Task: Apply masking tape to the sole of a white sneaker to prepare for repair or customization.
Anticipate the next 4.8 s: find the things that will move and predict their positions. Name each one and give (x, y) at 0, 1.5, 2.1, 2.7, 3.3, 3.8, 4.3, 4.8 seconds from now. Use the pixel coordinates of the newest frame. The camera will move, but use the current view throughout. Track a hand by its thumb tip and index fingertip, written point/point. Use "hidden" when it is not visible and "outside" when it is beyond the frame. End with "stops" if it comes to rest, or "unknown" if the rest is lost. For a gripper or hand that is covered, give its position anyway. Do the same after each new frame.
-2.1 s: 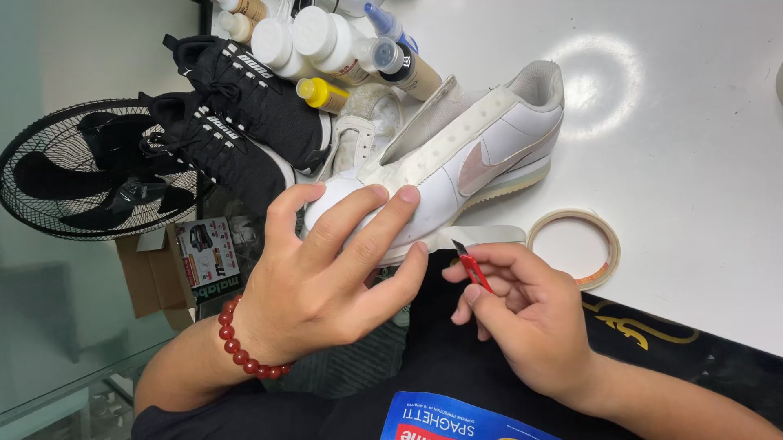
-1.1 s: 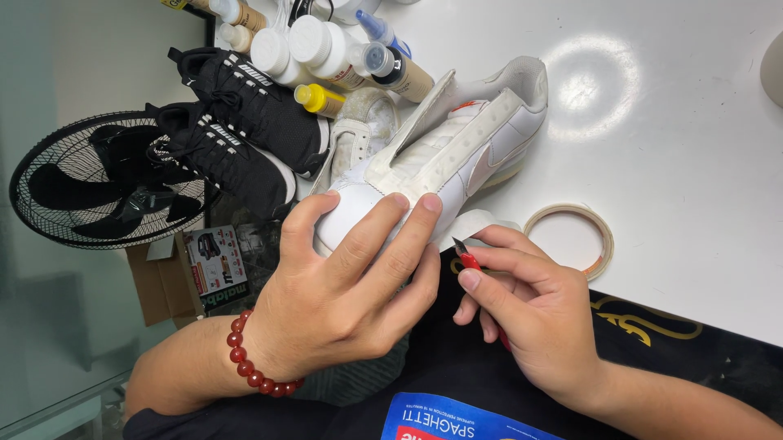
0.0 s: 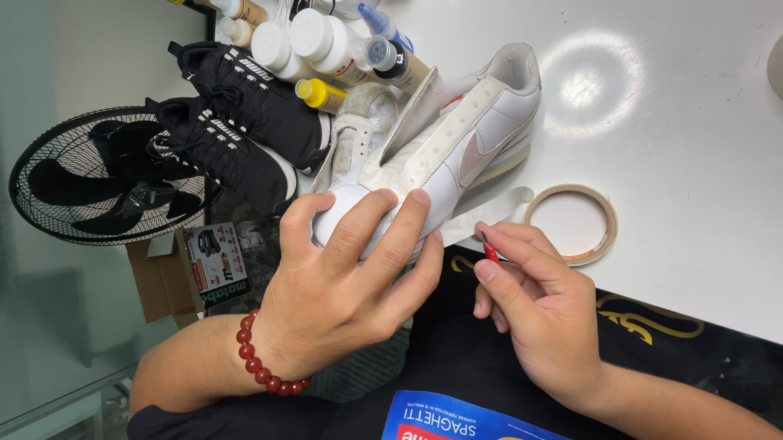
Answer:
white sneaker with pink swoosh: (443, 149) (455, 150) (455, 152) (455, 150) (447, 151) (442, 158) (434, 159) (422, 163)
red utility knife: (492, 255) (454, 280) (464, 262) (461, 259) (506, 270) (460, 275) (515, 252) (572, 267)
left hand: (413, 256)/(427, 238) (409, 259)/(429, 242) (406, 259)/(427, 246) (406, 260)/(425, 246) (393, 257)/(417, 235) (390, 264)/(415, 237) (387, 259)/(407, 240) (373, 251)/(394, 226)
right hand: (485, 269)/(477, 232) (449, 292)/(444, 275) (458, 274)/(460, 255) (451, 271)/(456, 255) (461, 263)/(490, 229) (452, 250)/(460, 243) (479, 223)/(507, 216) (524, 270)/(542, 220)

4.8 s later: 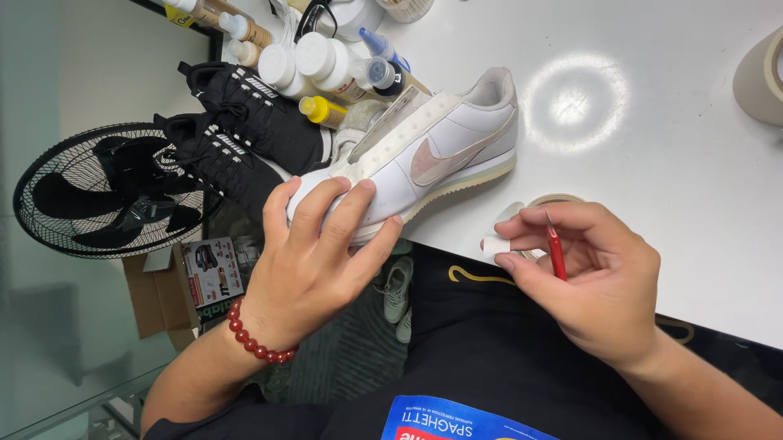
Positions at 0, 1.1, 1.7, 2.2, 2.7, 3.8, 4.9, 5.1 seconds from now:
white sneaker with pink swoosh: (418, 159) (424, 123) (416, 126) (434, 113) (482, 138) (507, 196) (505, 205) (512, 197)
red utility knife: (557, 255) (491, 313) (578, 276) (600, 255) (578, 259) (538, 289) (573, 268) (579, 265)
narrow roll of masking tape: (555, 214) (555, 214) (516, 240) (492, 245) stops
left hand: (371, 243)/(391, 217) (371, 248)/(374, 238) (370, 255)/(367, 256) (374, 239)/(327, 271) (379, 289)/(292, 254) (371, 328)/(338, 246) (356, 339)/(368, 251) (361, 326)/(354, 272)
right hand: (513, 260)/(528, 212) (476, 301)/(483, 272) (574, 242)/(588, 237) (642, 218)/(711, 12) (639, 190)/(665, 93) (754, 233)/(687, 118) (704, 146)/(632, 100) (720, 125)/(648, 97)

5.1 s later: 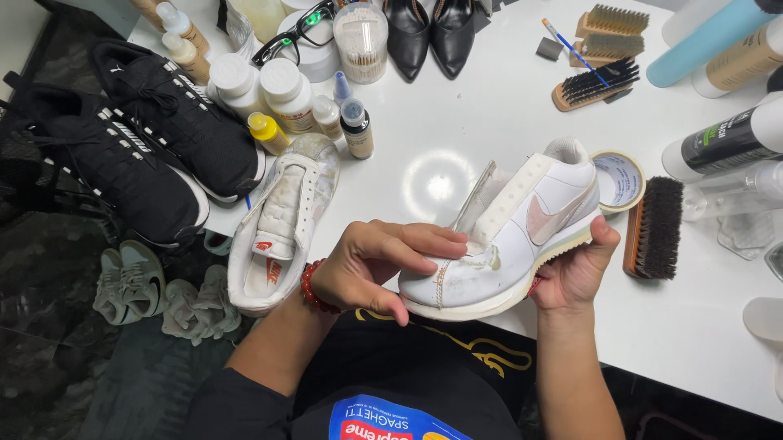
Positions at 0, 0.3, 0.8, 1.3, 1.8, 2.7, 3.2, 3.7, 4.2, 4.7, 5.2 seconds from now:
white sneaker with pink swoosh: (514, 235) (508, 242) (516, 245) (528, 201) (458, 161) (443, 159) (448, 170) (461, 180) (485, 209) (496, 215) (490, 213)
red utility knife: (533, 288) (537, 283) (542, 275) (547, 266) (520, 215) (554, 248) stops
narrow roll of masking tape: (466, 274) (466, 274) (466, 274) (466, 274) (466, 274) (461, 275) (489, 287) (517, 241) (505, 277) (526, 298) (508, 269)
left hand: (399, 327)/(427, 271) (403, 351)/(435, 289) (433, 344)/(461, 282) (440, 290)/(430, 209) (419, 231)/(390, 185) (417, 222)/(383, 181) (419, 231)/(394, 189) (422, 241)/(402, 199) (423, 266)/(410, 220) (433, 278)/(422, 229) (438, 287)/(424, 228)
right hand: (602, 215)/(563, 194) (591, 216)/(551, 204) (592, 218)/(552, 203) (622, 214)/(584, 197) (521, 222)/(525, 209) (515, 286)/(499, 252) (625, 261)/(601, 254) (648, 303)/(625, 262) (665, 317)/(634, 298) (565, 307)/(558, 278) (487, 285)/(495, 264)

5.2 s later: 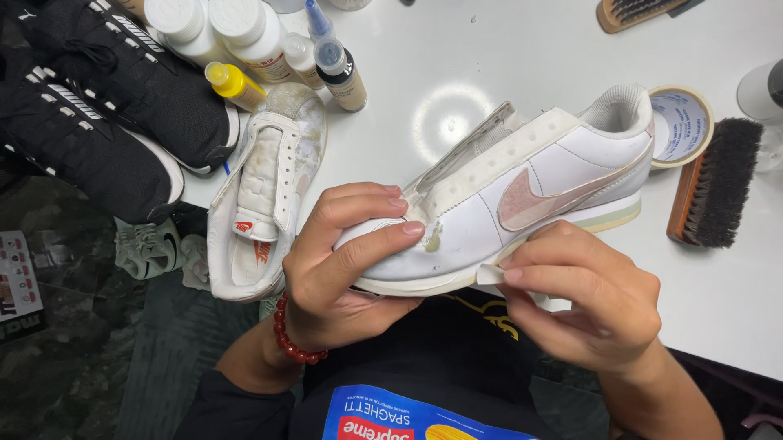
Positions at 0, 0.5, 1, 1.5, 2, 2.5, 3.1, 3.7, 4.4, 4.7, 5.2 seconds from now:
white sneaker with pink swoosh: (511, 198) (475, 189) (448, 164) (436, 158) (439, 158) (438, 158) (442, 162) (444, 163) (445, 164) (440, 170) (437, 172)
narrow roll of masking tape: (528, 251) (506, 213) (487, 178) (471, 176) (476, 179) (476, 181) (476, 181) (478, 181) (483, 214) (500, 230) (536, 252)
left hand: (441, 287)/(418, 227) (421, 261)/(405, 207) (418, 256)/(390, 206) (395, 242)/(390, 227) (403, 245)/(393, 234) (401, 242)/(400, 232) (408, 244)/(407, 232) (405, 244)/(407, 233) (401, 251)/(405, 233) (390, 249)/(398, 232) (390, 250)/(396, 239)
right hand: (503, 280)/(514, 265) (487, 272)/(487, 246) (446, 235)/(451, 224) (439, 243)/(445, 228) (440, 246)/(440, 233) (438, 246)/(435, 236) (436, 242)/(429, 237) (437, 242)/(428, 237) (454, 247)/(492, 214) (475, 247)/(486, 212) (517, 266)/(508, 246)

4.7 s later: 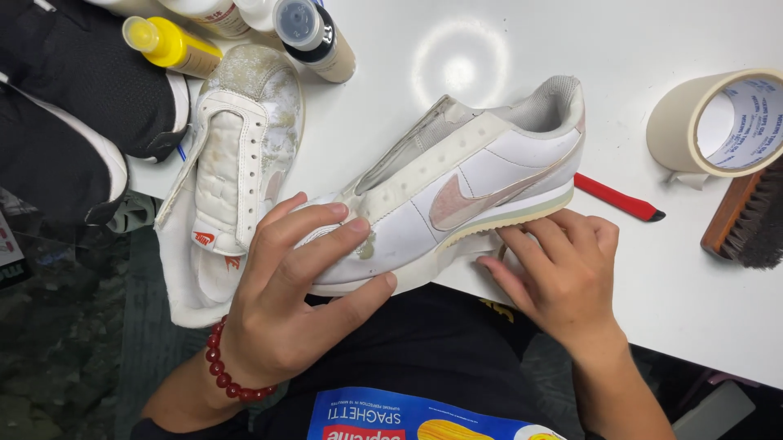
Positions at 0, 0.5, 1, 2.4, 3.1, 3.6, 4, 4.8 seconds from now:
white sneaker with pink swoosh: (450, 196) (446, 201) (460, 234) (481, 221) stops
narrow roll of masking tape: (520, 257) (565, 293) (593, 295) (634, 346) (617, 342) (628, 298) (623, 293) (636, 290)
left hand: (380, 294)/(389, 282) (379, 299)/(386, 296) (375, 324)/(387, 317) (389, 274)/(382, 258) (408, 360)/(419, 351) (387, 319)/(405, 302) (395, 316)/(405, 301) (390, 297)/(401, 274)
right hand: (485, 261)/(502, 224) (535, 293)/(527, 272) (577, 331)/(566, 287) (610, 404)/(623, 363) (606, 395)/(617, 350) (600, 351)/(585, 317) (593, 345)/(588, 314) (594, 330)/(593, 307)

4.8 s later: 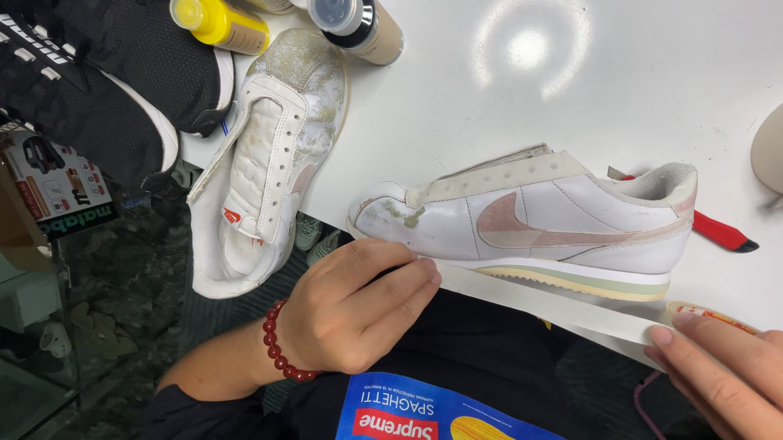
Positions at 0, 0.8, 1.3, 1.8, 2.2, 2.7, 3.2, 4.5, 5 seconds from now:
narrow roll of masking tape: (716, 324) (729, 319) (724, 325) (717, 325) (705, 325) (707, 325) (715, 330) (709, 345) (708, 345)
left hand: (417, 293)/(430, 271) (415, 312)/(431, 283) (415, 312)/(431, 283) (416, 310)/(432, 282) (419, 297)/(439, 281) (422, 295)/(441, 280) (428, 291)/(443, 280) (428, 289)/(442, 265) (433, 295)/(449, 276)
right hand: (652, 359)/(655, 334) (669, 359)/(659, 327) (661, 361)/(656, 337) (656, 366)/(651, 339) (638, 360)/(636, 333) (638, 364)/(634, 332) (657, 368)/(646, 330) (667, 385)/(653, 344) unknown

